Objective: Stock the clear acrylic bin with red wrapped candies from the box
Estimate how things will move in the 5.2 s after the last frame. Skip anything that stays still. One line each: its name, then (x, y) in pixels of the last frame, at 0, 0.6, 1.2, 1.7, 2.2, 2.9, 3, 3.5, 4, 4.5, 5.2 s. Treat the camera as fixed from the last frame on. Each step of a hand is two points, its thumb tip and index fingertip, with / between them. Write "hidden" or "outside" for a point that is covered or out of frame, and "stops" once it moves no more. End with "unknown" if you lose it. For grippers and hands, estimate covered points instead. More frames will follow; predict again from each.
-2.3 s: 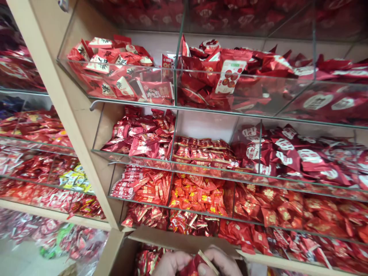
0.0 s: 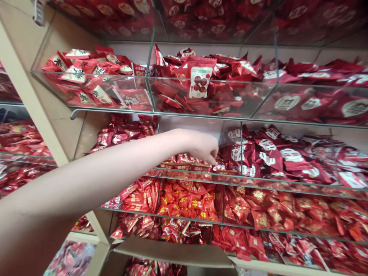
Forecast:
red and gold wrapped candy: hidden hidden hidden (256, 204) (227, 161) (221, 167) (221, 168) (219, 166) (219, 164) (218, 165) (207, 165)
left hand: (216, 167)/(212, 165) (222, 169)/(226, 173) (220, 157)/(224, 161) (215, 164)/(218, 167) (213, 170)/(208, 175) (210, 170)/(206, 173) (214, 173)/(214, 172) (211, 171)/(207, 175) (216, 173)/(215, 172) (210, 173)/(211, 174) (198, 170)/(194, 171)

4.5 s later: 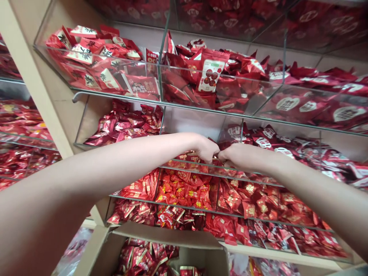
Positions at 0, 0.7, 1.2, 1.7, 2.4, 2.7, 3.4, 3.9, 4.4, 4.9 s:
red and gold wrapped candy: (217, 158) (206, 157) (201, 155) (191, 154) (196, 153) (209, 155) (212, 151) (211, 153) hidden hidden
left hand: (209, 165)/(210, 165) (198, 161)/(194, 162) (189, 161)/(193, 156) (183, 160)/(185, 162) (187, 161)/(188, 159) (205, 164)/(209, 160) (207, 160)/(208, 160) (208, 162)/(205, 161) (213, 145)/(215, 147) (214, 158)/(210, 158)
right hand: (230, 162)/(228, 168) (218, 162)/(211, 163) (215, 162)/(213, 164) (195, 159)/(196, 161) (202, 155)/(202, 153) (214, 159)/(214, 161) (224, 152)/(218, 154) (228, 158)/(223, 160) (228, 161)/(222, 166) (227, 159)/(217, 163)

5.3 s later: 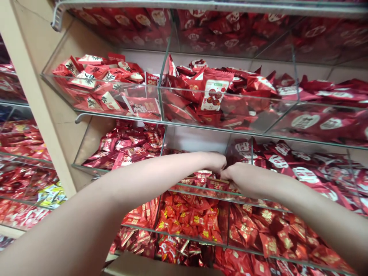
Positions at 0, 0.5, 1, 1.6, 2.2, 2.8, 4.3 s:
left hand: (222, 177)/(221, 175) (217, 177)/(219, 174) (215, 177)/(214, 178) (225, 175)/(213, 178) (205, 184)/(203, 183) (190, 183)/(190, 174) (213, 186)/(206, 184)
right hand: (237, 182)/(225, 189) (223, 185)/(226, 192) (226, 182)/(226, 189) (225, 184)/(228, 191) (231, 185)/(233, 192) (229, 178)/(223, 175) (220, 181)/(221, 184)

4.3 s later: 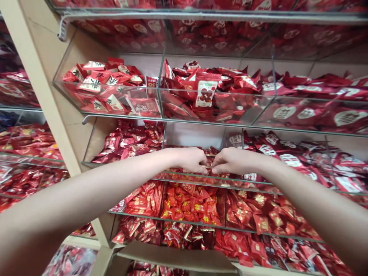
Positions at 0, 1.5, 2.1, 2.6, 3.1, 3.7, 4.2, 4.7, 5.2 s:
left hand: (209, 174)/(203, 174) (212, 174)/(204, 173) (210, 172)/(204, 172) (210, 174)/(209, 174) (210, 176)/(210, 170) (188, 171)/(191, 174) (193, 173)/(197, 171) (209, 172)/(210, 175) (209, 175)/(211, 174)
right hand: (215, 169)/(217, 172) (221, 151)/(220, 156) unknown

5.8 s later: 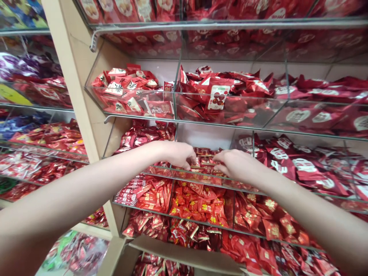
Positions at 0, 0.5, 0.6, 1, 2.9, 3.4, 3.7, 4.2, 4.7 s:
red and gold wrapped candy: hidden hidden hidden hidden hidden hidden hidden (192, 235) (193, 226)
left hand: (190, 169)/(196, 167) (185, 164)/(189, 168) (184, 163)/(191, 168) (205, 172)/(204, 167) unknown
right hand: (216, 168)/(215, 164) (198, 169)/(204, 168) (198, 169)/(204, 167) (212, 172)/(211, 165) unknown

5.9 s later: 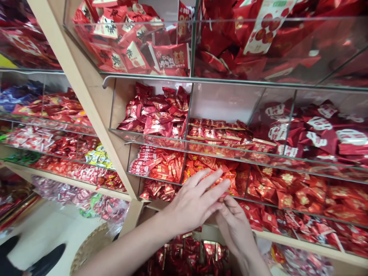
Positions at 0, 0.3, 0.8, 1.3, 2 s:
red and gold wrapped candy: (221, 189) (223, 190) (219, 195) (219, 191) (222, 197)
left hand: (218, 205)/(227, 181) (219, 207)/(224, 176) (216, 211)/(228, 188) (214, 201)/(211, 179) (211, 199)/(215, 194)
right hand: (219, 204)/(219, 196) (223, 204)/(224, 197) (221, 206)/(222, 201) (221, 198)/(222, 196) (231, 198)/(226, 189)

